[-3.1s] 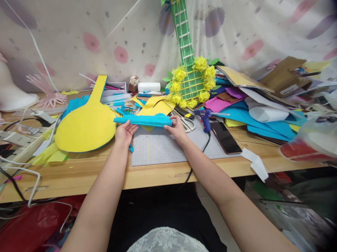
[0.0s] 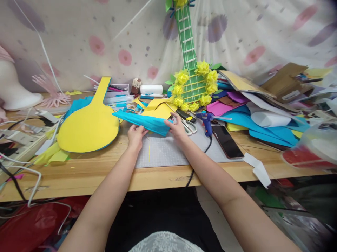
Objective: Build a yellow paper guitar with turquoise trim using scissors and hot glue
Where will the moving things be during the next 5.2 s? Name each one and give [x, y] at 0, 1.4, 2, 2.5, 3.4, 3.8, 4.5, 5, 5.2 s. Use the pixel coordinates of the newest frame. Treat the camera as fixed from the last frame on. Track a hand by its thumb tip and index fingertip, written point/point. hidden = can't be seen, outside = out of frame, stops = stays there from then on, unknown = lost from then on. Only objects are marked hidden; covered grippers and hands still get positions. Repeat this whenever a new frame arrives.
turquoise paper sheet: [145, 122] [143, 113] [146, 122] stops
blue hot glue gun: [207, 120] [207, 120] [207, 120] [209, 116] [176, 129] [176, 130] [175, 130] [173, 129] [172, 128]
right hand: [165, 121]/[170, 112] [156, 107]/[158, 103] [193, 129]/[199, 133] [202, 119]/[205, 121] [173, 135]/[177, 137] [173, 136]/[178, 138] [173, 135]/[178, 137] [170, 135]/[176, 138] [169, 135]/[175, 137]

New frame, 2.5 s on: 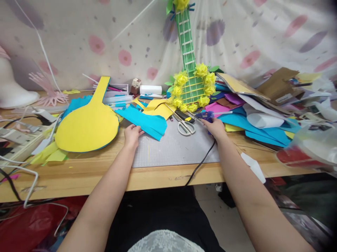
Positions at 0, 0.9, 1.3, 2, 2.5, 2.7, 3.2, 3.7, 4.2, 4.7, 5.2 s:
blue hot glue gun: [207, 117] [176, 129] [176, 129] [175, 129] [173, 128] [172, 128] [170, 127] [169, 125] [167, 123] [165, 121] [162, 118]
right hand: [201, 119]/[204, 121] [173, 135]/[176, 137] [172, 135]/[177, 138] [172, 135]/[177, 137] [170, 134]/[175, 138] [169, 134]/[174, 137] [168, 133]/[171, 135] [166, 132]/[171, 133] [164, 129]/[168, 131] [162, 127]/[165, 129] [159, 125]/[160, 125]

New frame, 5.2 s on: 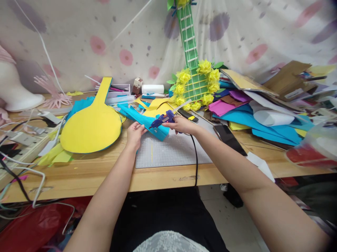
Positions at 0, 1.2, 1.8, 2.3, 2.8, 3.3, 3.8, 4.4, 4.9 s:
blue hot glue gun: [165, 118] [155, 110] [149, 106] [147, 103] [147, 103] [152, 105] [156, 108] [203, 105] [206, 112]
right hand: [162, 125]/[163, 125] [153, 117]/[155, 117] [147, 112]/[150, 113] [144, 109]/[149, 112] [145, 109]/[149, 112] [148, 113]/[153, 115] [152, 115]/[158, 118] [196, 108]/[197, 114] unknown

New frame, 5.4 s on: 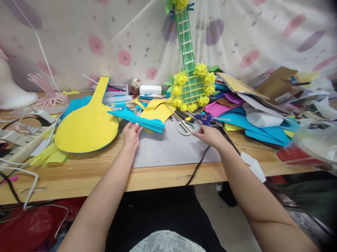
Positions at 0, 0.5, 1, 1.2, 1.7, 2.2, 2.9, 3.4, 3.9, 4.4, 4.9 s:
turquoise paper sheet: [138, 120] [134, 119] [135, 119] [134, 119] [136, 120] [138, 120] [140, 120] [140, 121] [137, 120] [134, 119] [132, 118]
left hand: [140, 122]/[137, 121] [137, 122]/[133, 122] [137, 123]/[135, 123] [137, 122]/[134, 122] [139, 122]/[136, 123] [134, 118]/[132, 120] [126, 115]/[129, 118] [123, 115]/[129, 117] [138, 117]/[138, 121] [144, 121]/[141, 125] [139, 120]/[137, 124]
right hand: [190, 133]/[198, 134] [154, 131]/[160, 122] [155, 127]/[161, 120] [155, 127]/[162, 121] [155, 129]/[159, 120] [159, 129]/[163, 122] [161, 129]/[166, 122] [160, 129]/[166, 121] [157, 129]/[161, 120] [156, 128]/[159, 119] [186, 130]/[189, 126]

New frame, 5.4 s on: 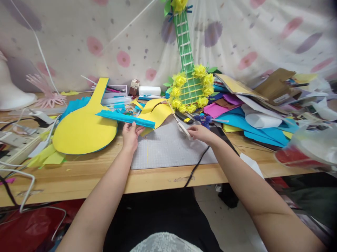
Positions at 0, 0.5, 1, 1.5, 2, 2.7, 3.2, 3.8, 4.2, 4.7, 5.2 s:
turquoise paper sheet: [127, 119] [127, 118] [125, 118] [126, 116] [129, 117] [129, 117] [130, 117] [130, 117] [130, 117] [132, 119] [134, 119]
white-handled scissors: [182, 127] [184, 130] [190, 131] [175, 137] [166, 132] [165, 132] [166, 132] [166, 132] [165, 132] [163, 132] [163, 132]
left hand: [137, 119]/[133, 124] [141, 124]/[134, 123] [139, 123]/[133, 124] [140, 122]/[133, 122] [142, 122]/[136, 123] [142, 123]/[137, 123] [143, 123]/[137, 123] [142, 123]/[138, 124] [143, 123]/[139, 124] [145, 124]/[140, 125] [146, 125]/[142, 126]
right hand: [186, 133]/[185, 136] [184, 137]/[187, 140] [187, 141]/[191, 139] [173, 144]/[177, 146] [163, 138]/[169, 141] [163, 138]/[169, 141] [164, 138]/[169, 140] [163, 139]/[173, 140] [164, 139]/[174, 139] [161, 139]/[170, 140] [160, 139]/[168, 139]

